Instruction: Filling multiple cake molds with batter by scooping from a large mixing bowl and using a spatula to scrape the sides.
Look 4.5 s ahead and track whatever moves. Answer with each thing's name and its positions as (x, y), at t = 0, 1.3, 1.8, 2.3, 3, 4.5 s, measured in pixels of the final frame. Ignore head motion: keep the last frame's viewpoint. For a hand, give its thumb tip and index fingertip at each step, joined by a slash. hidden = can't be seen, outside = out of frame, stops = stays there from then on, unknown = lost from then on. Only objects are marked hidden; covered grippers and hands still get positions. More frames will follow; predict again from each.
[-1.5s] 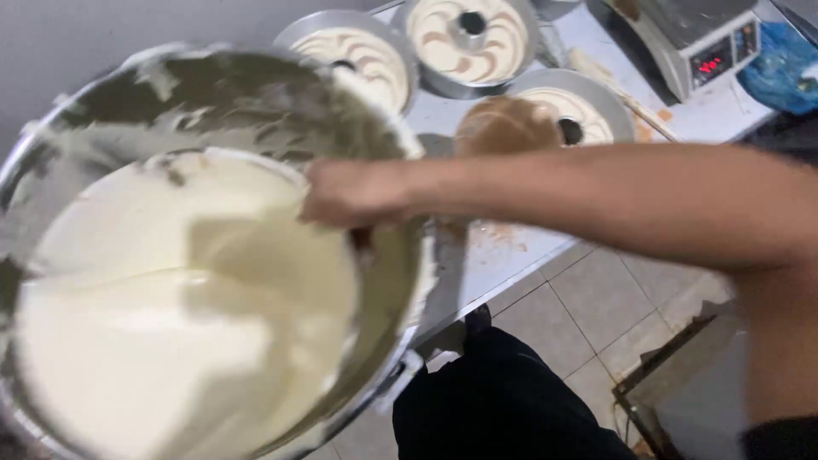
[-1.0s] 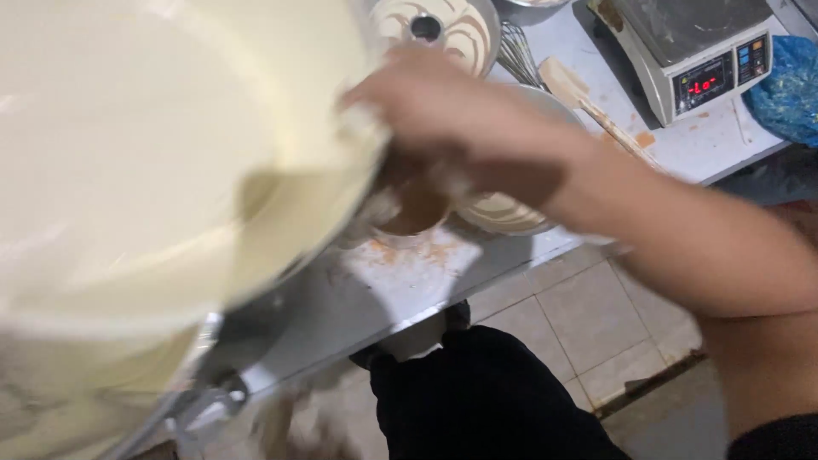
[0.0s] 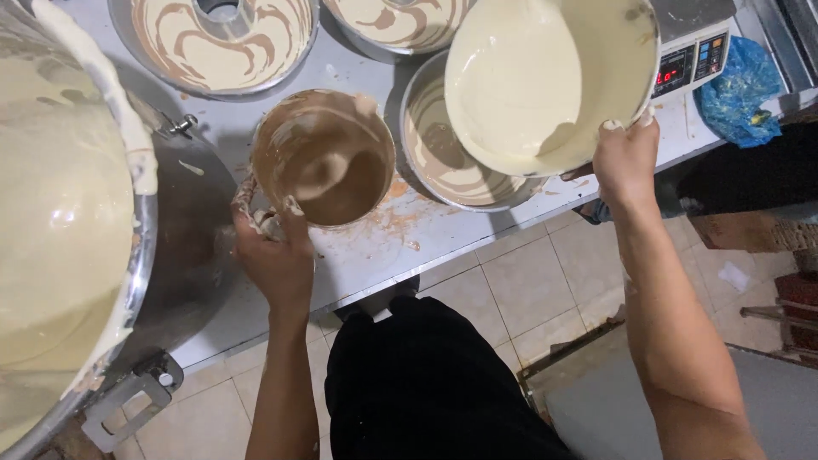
metal scooping bowl: (552, 74) (573, 80) (582, 78) (589, 76) (592, 77) (548, 98)
plastic pitcher of brown batter: (322, 160) (319, 157) (319, 155) (318, 154) (319, 153) (393, 143)
left hand: (292, 210)/(260, 186) (288, 205)/(256, 181) (287, 207)/(257, 181) (287, 202)/(254, 180) (281, 198)/(258, 201) (358, 142)/(352, 137)
right hand: (601, 113)/(620, 90) (632, 127)/(636, 88) (639, 124)/(643, 86) (654, 118)/(664, 89) (645, 121)/(655, 98) (579, 160)/(569, 159)

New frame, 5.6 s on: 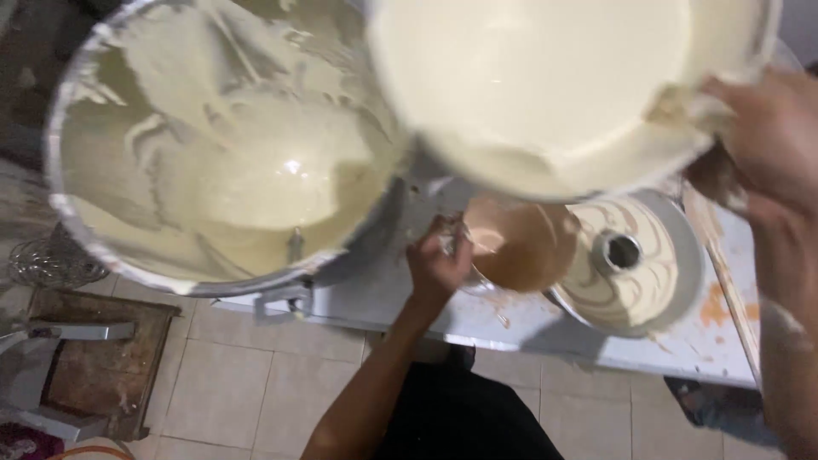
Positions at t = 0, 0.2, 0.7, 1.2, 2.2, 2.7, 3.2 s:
metal scooping bowl: (569, 70) (316, 60) (297, 182) (263, 137) hidden hidden hidden
plastic pitcher of brown batter: (515, 243) (519, 247) (570, 271) (527, 192) (478, 230) (499, 203) (546, 218)
long batter-coated spatula: (729, 287) (729, 287) (729, 287) (721, 278) (712, 265) (685, 244) (703, 247)
left hand: (460, 232)/(459, 225) (461, 234)/(460, 224) (455, 229)/(456, 252) (416, 240)/(414, 236) (411, 279)/(406, 267) (465, 209)/(451, 217) (530, 201)/(526, 225)
right hand: (666, 99)/(680, 90) (436, 46)/(436, 52) (320, 200)/(310, 199) (275, 179)/(279, 187) (728, 308)/(745, 316) (808, 305)/(789, 269) (755, 271)/(750, 272)

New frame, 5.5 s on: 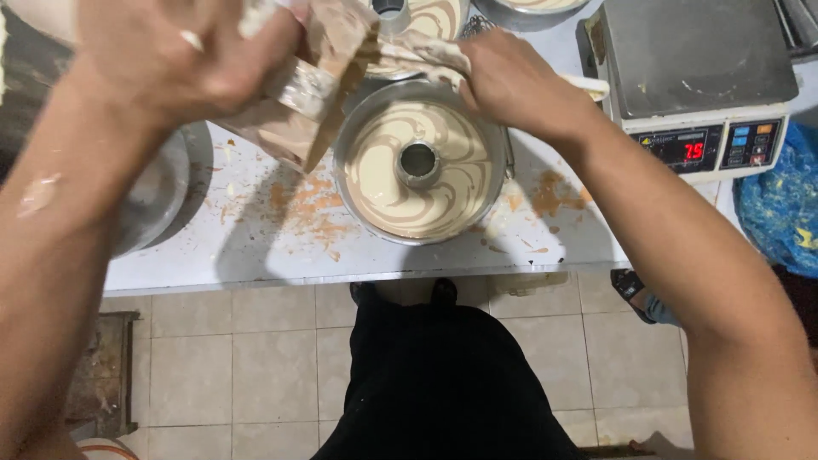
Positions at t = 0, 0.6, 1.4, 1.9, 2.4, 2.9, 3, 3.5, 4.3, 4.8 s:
plastic pitcher of brown batter: (262, 77) (257, 82) (293, 99) (290, 104) (293, 110) (266, 120) (260, 121) (270, 160) (280, 176) (265, 154)
long batter-coated spatula: (454, 61) (461, 112) (483, 137) (497, 148) (509, 148) (497, 169) (504, 171) (506, 182) (470, 212) (478, 199)
left hand: outside/(265, 13) (336, 74)/(324, 85) (359, 101)/(344, 123) (354, 96)/(349, 111) (345, 95)/(347, 106) (302, 73)/(285, 82) (281, 67)/(251, 79) (188, 130)/(196, 159) (174, 144)/(179, 176) (164, 135)/(157, 166)
right hand: (472, 69)/(472, 82) (496, 121)/(490, 131) (509, 147)/(507, 160) (539, 157)/(529, 157) (545, 158)/(540, 158) (542, 186)/(530, 169) (545, 186)/(526, 167) (541, 202)/(532, 191) (485, 243)/(492, 229) (490, 247)/(476, 211)

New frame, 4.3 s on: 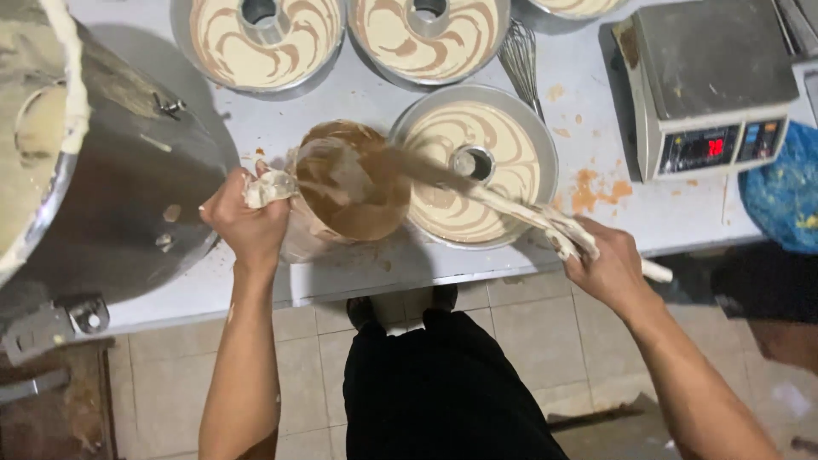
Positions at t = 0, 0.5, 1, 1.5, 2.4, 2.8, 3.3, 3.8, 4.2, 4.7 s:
plastic pitcher of brown batter: (345, 189) (322, 166) (313, 168) (300, 175) (283, 188) stops
long batter-coated spatula: (527, 213) (546, 202) (528, 222) (329, 145) (339, 129) stops
ring cake pan with marbled batter: (472, 166) (472, 166) (472, 166) (472, 166) (472, 166) (477, 177) (485, 176) (419, 214) (436, 205) (447, 200)
digital kitchen scale: (711, 87) (711, 87) (711, 87) (711, 87) (711, 87) (711, 87) (711, 87) (688, 79) (671, 82) (678, 110)
left hand: (253, 164)/(261, 199) (232, 153)/(228, 188) (237, 171)/(237, 194) (237, 223)/(221, 225) (385, 245)/(385, 238) (401, 195)/(385, 179) (386, 193)/(375, 177) (365, 217)/(355, 208) (384, 206)/(365, 193) (374, 215)/(364, 203)
right hand: (558, 244)/(563, 230) (577, 249)/(561, 215) (558, 249)/(539, 213) (312, 135)/(300, 120) (569, 208)/(575, 188) (559, 183)/(558, 165) (584, 186)/(587, 165) (769, 91)/(778, 87) (752, 99)/(760, 85) (530, 196)/(528, 178)

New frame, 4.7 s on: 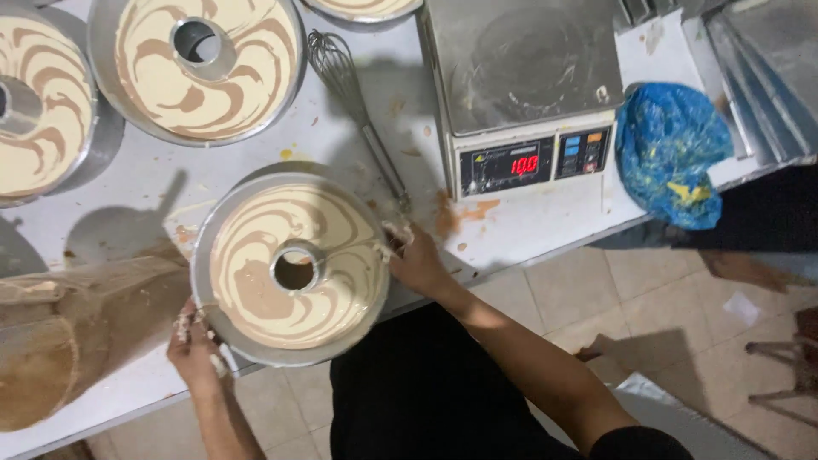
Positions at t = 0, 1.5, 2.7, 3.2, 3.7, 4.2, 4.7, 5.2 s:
ring cake pan with marbled batter: (293, 268) (539, 86) stops
small white spatula: hidden hidden hidden hidden hidden (604, 232) (447, 293) (347, 253)
left hand: (202, 314)/(193, 298) (292, 132)/(295, 111) (153, 389)/(156, 365) (171, 392)/(175, 365) (211, 360)/(215, 335) (275, 349)/(277, 324) (255, 354)/(258, 336) (273, 305)/(254, 291)
right hand: (378, 250)/(379, 223) (588, 213)/(582, 196) (314, 262)/(302, 220) (371, 277)/(373, 245) (604, 194)/(619, 190) (588, 287)/(582, 282) (455, 351)/(463, 335) (365, 298)/(366, 278)

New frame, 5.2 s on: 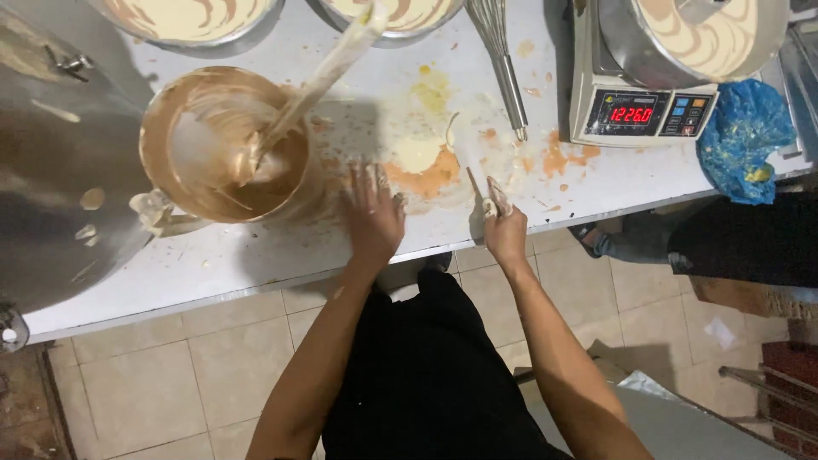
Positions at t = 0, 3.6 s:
small white spatula: (473, 164) (458, 188)
left hand: (402, 198)/(385, 183) (317, 252)/(302, 256)
right hand: (488, 204)/(488, 188) (743, 124)/(750, 113)

